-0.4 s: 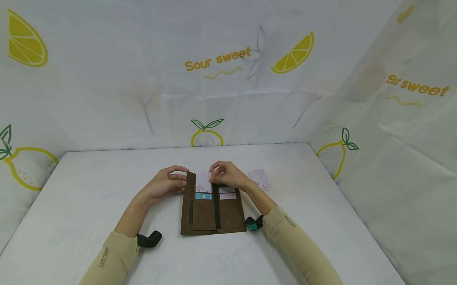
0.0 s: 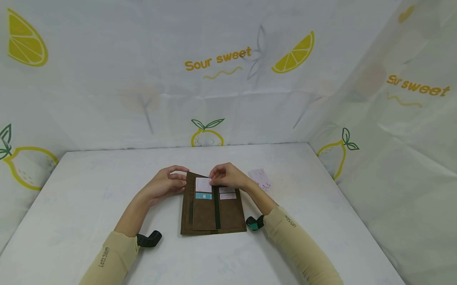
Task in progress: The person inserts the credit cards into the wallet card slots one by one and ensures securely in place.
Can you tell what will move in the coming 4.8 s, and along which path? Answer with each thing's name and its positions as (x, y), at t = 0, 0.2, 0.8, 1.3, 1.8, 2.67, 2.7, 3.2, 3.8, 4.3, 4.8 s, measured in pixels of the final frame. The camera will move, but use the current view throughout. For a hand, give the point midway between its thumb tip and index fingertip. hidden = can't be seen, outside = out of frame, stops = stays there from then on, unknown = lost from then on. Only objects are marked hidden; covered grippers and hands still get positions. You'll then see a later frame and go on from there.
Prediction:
pale pink floral card: (259, 180) (259, 180) (259, 180) (259, 180) (259, 180) (259, 180) (259, 180) (258, 181) (257, 178) (257, 180) (248, 176)
right hand: (215, 182) (215, 183) (215, 188) (214, 188) (224, 181) (260, 173) (261, 174) (264, 178) (265, 178) (264, 174) (255, 170)

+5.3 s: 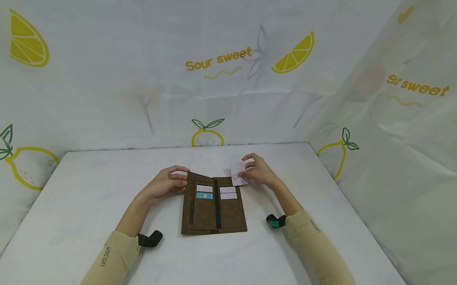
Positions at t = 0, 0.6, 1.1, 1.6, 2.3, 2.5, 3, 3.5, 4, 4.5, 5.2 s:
pale pink floral card: (239, 173) (233, 173) (228, 175) (226, 176) (226, 177) (226, 177) (226, 180) (227, 183) stops
right hand: (246, 168) (240, 168) (235, 170) (233, 170) (235, 172) (235, 173) (236, 178) (238, 182) (239, 184) (238, 181) (258, 173)

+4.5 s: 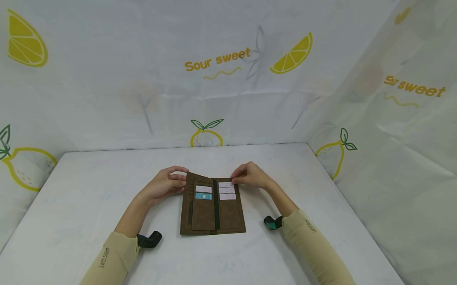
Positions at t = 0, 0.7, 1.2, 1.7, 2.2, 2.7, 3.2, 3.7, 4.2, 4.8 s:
pale pink floral card: (259, 178) (259, 178) (260, 180) (259, 178) (256, 177) (241, 169) (225, 168) (212, 171) (206, 173) (204, 174)
right hand: (237, 181) (257, 173) (266, 175) (267, 175) (262, 171) (247, 163) (232, 162) (221, 164) (215, 164) (212, 167)

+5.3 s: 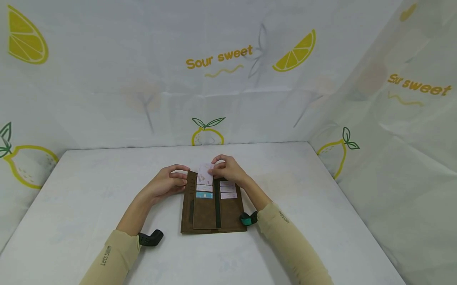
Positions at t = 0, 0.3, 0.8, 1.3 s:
right hand: (215, 169) (215, 172) (215, 179) (215, 181)

